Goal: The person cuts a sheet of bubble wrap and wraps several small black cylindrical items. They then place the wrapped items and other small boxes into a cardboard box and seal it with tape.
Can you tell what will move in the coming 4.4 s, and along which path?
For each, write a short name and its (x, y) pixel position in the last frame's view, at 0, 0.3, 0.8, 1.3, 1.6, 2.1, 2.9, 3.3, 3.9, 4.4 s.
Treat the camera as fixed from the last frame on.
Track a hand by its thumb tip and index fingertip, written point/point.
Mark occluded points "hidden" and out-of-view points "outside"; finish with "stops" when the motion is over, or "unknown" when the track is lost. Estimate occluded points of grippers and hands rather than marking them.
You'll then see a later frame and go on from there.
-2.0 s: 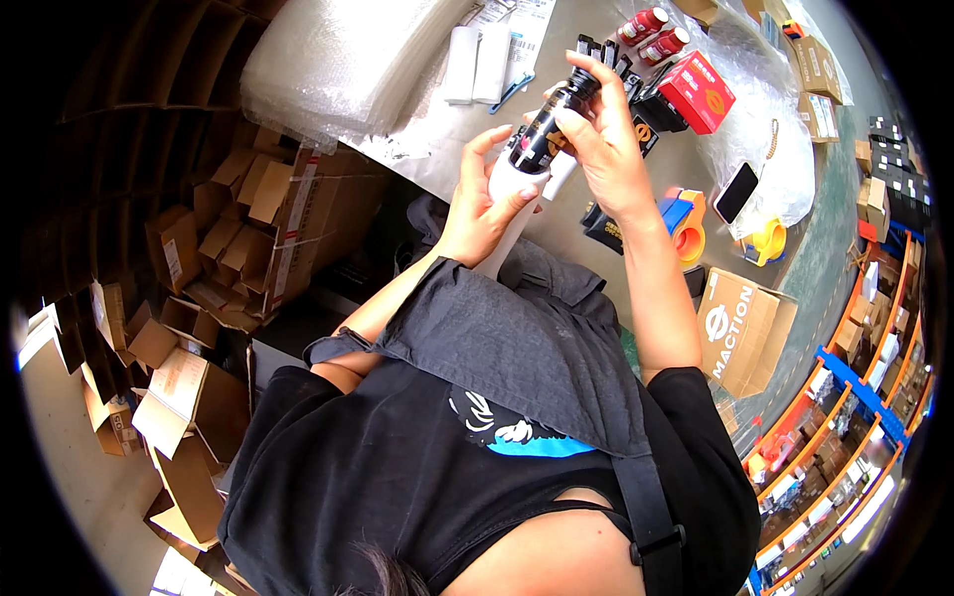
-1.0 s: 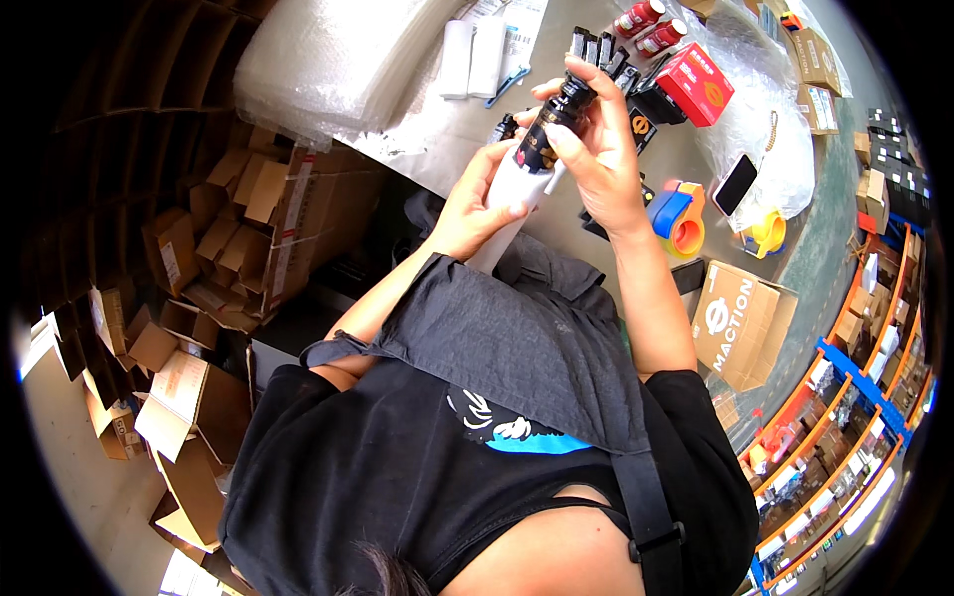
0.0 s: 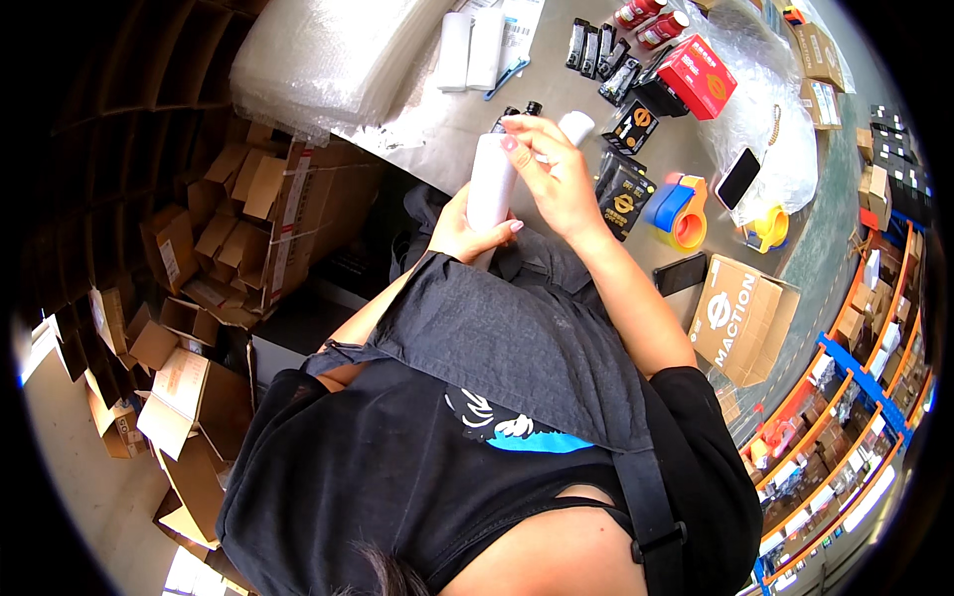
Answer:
small black bottle: (531, 110) (531, 110) (531, 110) (517, 94) (536, 83) outside (571, 147) (561, 136) (563, 113) (502, 128)
white foam sleeve: (490, 189) (493, 193) (592, 163) stops
white foam sleeve: (483, 49) (483, 49) (483, 49) (490, 24) (496, 54) (518, 148) (513, 217) (511, 209) (511, 203) (500, 202)
left hand: (516, 228)/(503, 192) (515, 230)/(503, 198) (498, 138)/(502, 148) (505, 46)/(475, 24) (510, 35)/(492, 19) (534, 162)/(535, 136) (540, 203)/(535, 171) (539, 183)/(523, 154) (541, 203)/(522, 152) (532, 208)/(517, 177)
right hand: (511, 141)/(500, 140) (494, 169)/(501, 164) (592, 114)/(601, 124) (516, 138)/(542, 104) (527, 140)/(557, 101) (593, 64)/(617, 26) (552, 143)/(579, 53) (531, 141)/(569, 57) (521, 135)/(559, 64) (495, 152)/(511, 124)

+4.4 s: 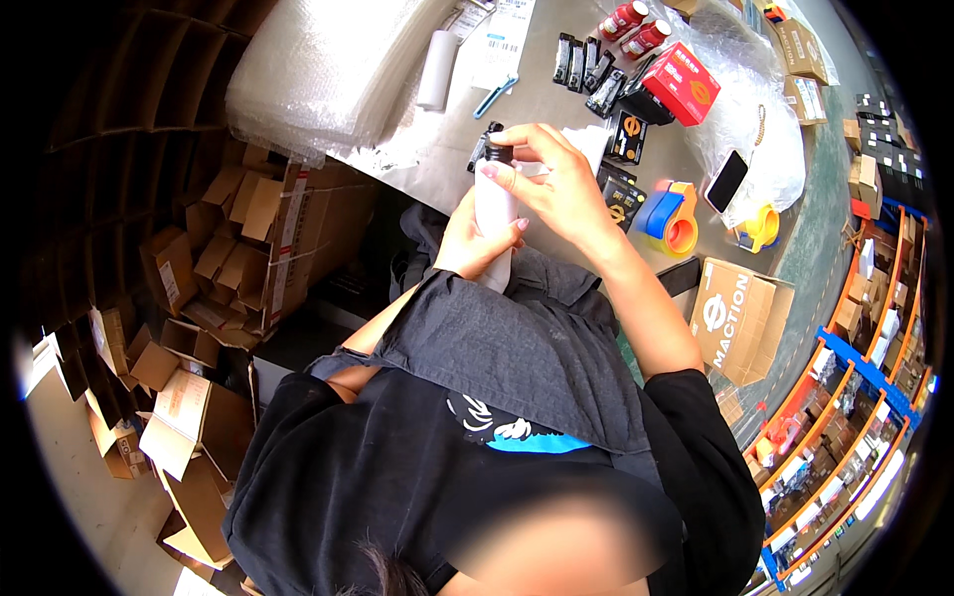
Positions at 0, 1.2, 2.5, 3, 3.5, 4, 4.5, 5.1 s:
small black bottle: (481, 148) (481, 148) (594, 144) (566, 156) hidden hidden hidden hidden
white foam sleeve: (495, 218) (537, 139) stops
white foam sleeve: (437, 70) (442, 61) (530, 251) (522, 256) (518, 259) (487, 177) (503, 179) (454, 99)
left hand: (526, 222)/(511, 193) (446, 72)/(430, 54) (555, 235)/(561, 205) (544, 228)/(548, 201) (534, 223)/(541, 202) (472, 148)/(510, 166) (503, 132)/(527, 111) (458, 100)/(457, 64)
right hand: (489, 170)/(502, 141) (507, 133)/(519, 115) (572, 165)/(608, 87) (554, 181)/(573, 121) (541, 209)/(531, 201) (538, 210)/(553, 163) (542, 251)/(557, 228) (735, 346)/(755, 348)

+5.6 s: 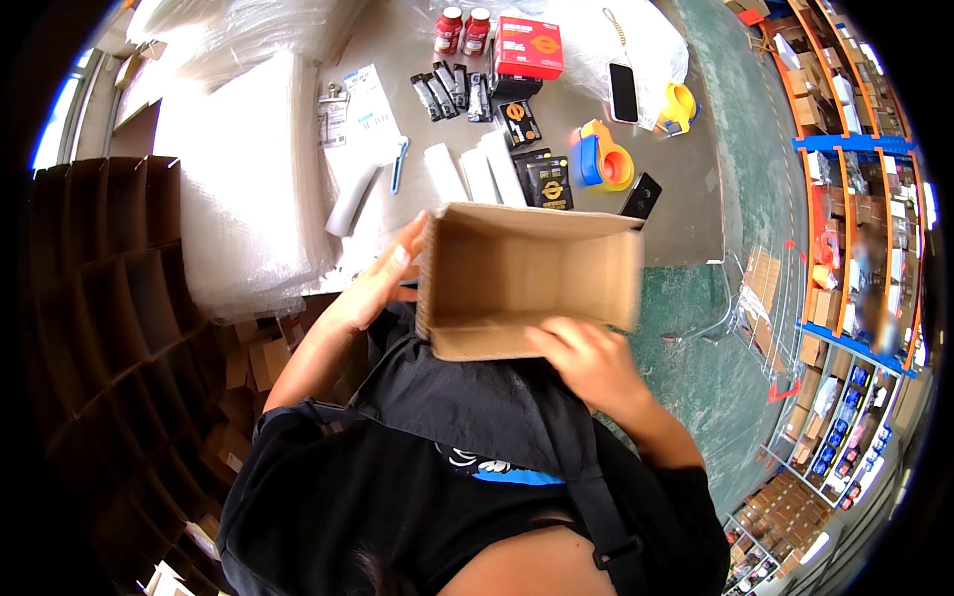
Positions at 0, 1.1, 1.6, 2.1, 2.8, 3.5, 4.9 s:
brown MACTION cardboard box: (529, 282) (469, 250) (469, 250) (478, 242) (486, 244) stops
red product box: (529, 49) (529, 49) (534, 52) (495, 244) (508, 272) (479, 264) (514, 281)
left hand: (413, 253)/(420, 210) (425, 72)/(434, 70) (523, 45)/(521, 53) (441, 142)/(444, 184) (486, 269)/(479, 251) (463, 253)/(466, 231) (504, 368)/(475, 248)
right hand: (562, 345)/(544, 326) outside (559, 44)/(539, 54) (515, 268)/(513, 222) (558, 70)/(578, 55) (501, 276)/(480, 240) (555, 255)/(553, 231)

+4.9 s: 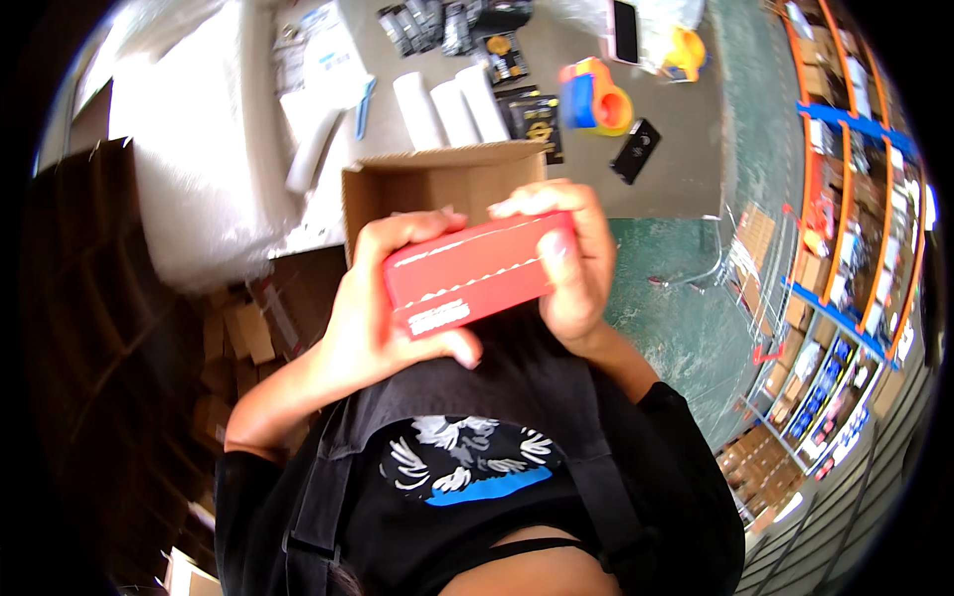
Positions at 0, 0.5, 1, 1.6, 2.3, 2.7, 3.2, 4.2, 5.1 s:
red product box: (480, 273) (549, 249) (661, 217) (662, 194) (572, 297) (562, 314) (572, 327) (594, 353) (491, 228)
blue and orange tape dispenser: (595, 98) (595, 98) (595, 98) (598, 97) (732, 235) (679, 385) (694, 332) (719, 236) (627, 126)
left hand: (473, 373)/(430, 229) (501, 287)/(469, 195) (639, 264)/(619, 199) (642, 251)/(658, 213) (557, 246)/(544, 170) (551, 231)/(591, 195) (586, 328)/(618, 236) (512, 405)/(574, 272) (463, 257)/(481, 196)
right hand: (534, 239)/(531, 203) (682, 101)/(659, 86) (681, 60)/(677, 37) (580, 114)/(583, 91) (800, 267)/(753, 180) (727, 406)/(630, 339) (788, 318)/(692, 334) (712, 252)/(664, 238) (615, 145)/(637, 107)

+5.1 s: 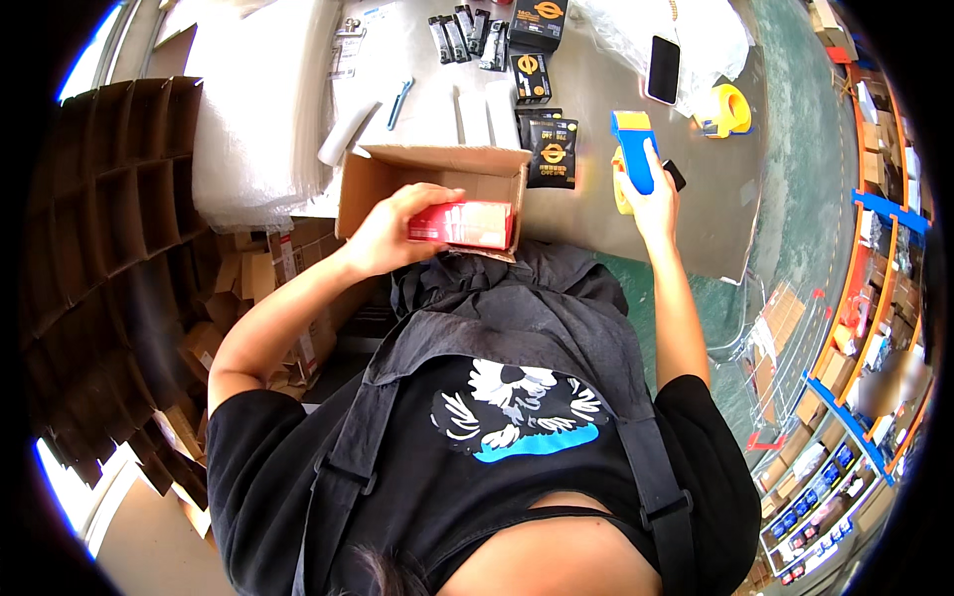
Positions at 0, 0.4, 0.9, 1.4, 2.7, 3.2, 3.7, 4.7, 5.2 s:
red product box: (462, 223) (496, 219) (481, 219) stops
black product box with gold logo: (540, 19) (540, 19) (539, 10) (569, 23) (465, 307) (469, 331) (476, 334) (441, 299) (438, 270)
blue and orange tape dispenser: (635, 158) (628, 179) (626, 194) (649, 186) (572, 304) (616, 344) (725, 334) (665, 110) (592, 114)
left hand: (432, 245)/(458, 192) (477, 241)/(491, 226) (564, 30)/outside (561, 82)/outside (479, 256)/(531, 245) (468, 352)/(531, 287) (426, 371)/(513, 295) (350, 324)/(476, 198) (421, 301)/(434, 226)
right hand: (620, 176)/(650, 141) (615, 199)/(647, 165) (609, 219)/(644, 187) (633, 215)/(668, 183) (667, 345)/(548, 287) (713, 411)/(602, 340) (800, 385)/(727, 334) (639, 110)/(639, 92) (461, 215)/(464, 184)

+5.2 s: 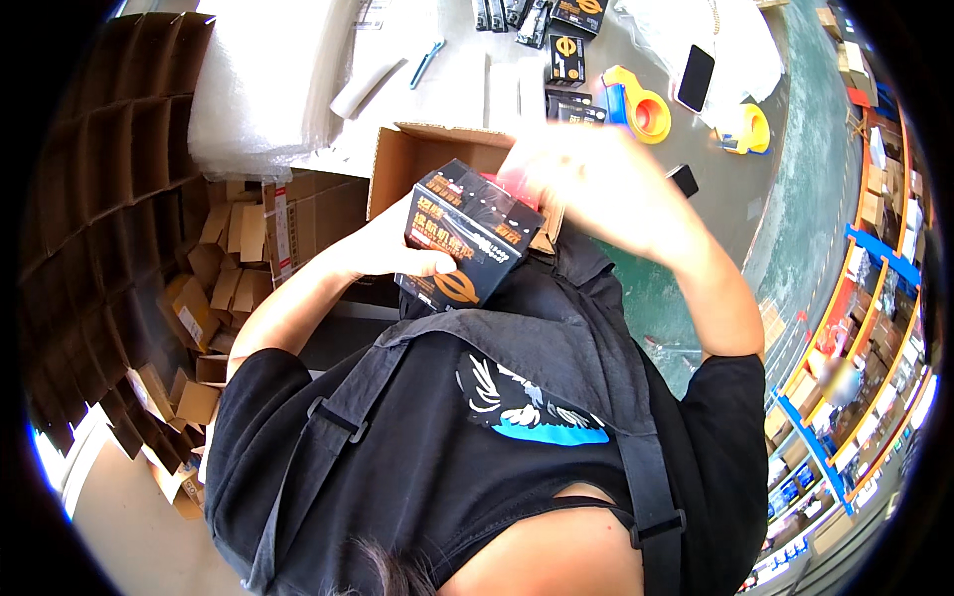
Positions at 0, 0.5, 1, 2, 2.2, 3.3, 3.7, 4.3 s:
brown MACTION cardboard box: (455, 171) (470, 194) (488, 188) (500, 186) (508, 183) (494, 186) (501, 190) (392, 163)
red product box: (514, 185) (514, 185) (482, 200) (522, 205) (522, 205) (498, 197) (495, 202) (679, 38)
black product box with gold logo: (467, 238) (507, 162) (497, 191) (534, 176) (538, 172) (517, 165) (504, 166) (730, 37)
left hand: (450, 271)/(466, 191) (433, 144)/(438, 132) (478, 206)/(476, 180) (528, 171)/(510, 164) (528, 165)/(516, 161) (443, 232)/(463, 215) (445, 233)/(460, 222) (341, 244)/(361, 217)
right hand: (517, 185)/(514, 153) (531, 197)/(540, 133) (517, 224)/(514, 175) (564, 192)/(609, 149) (573, 190)/(594, 164) (520, 205)/(515, 147) (509, 211)/(497, 177) (679, 56)/(717, 24)

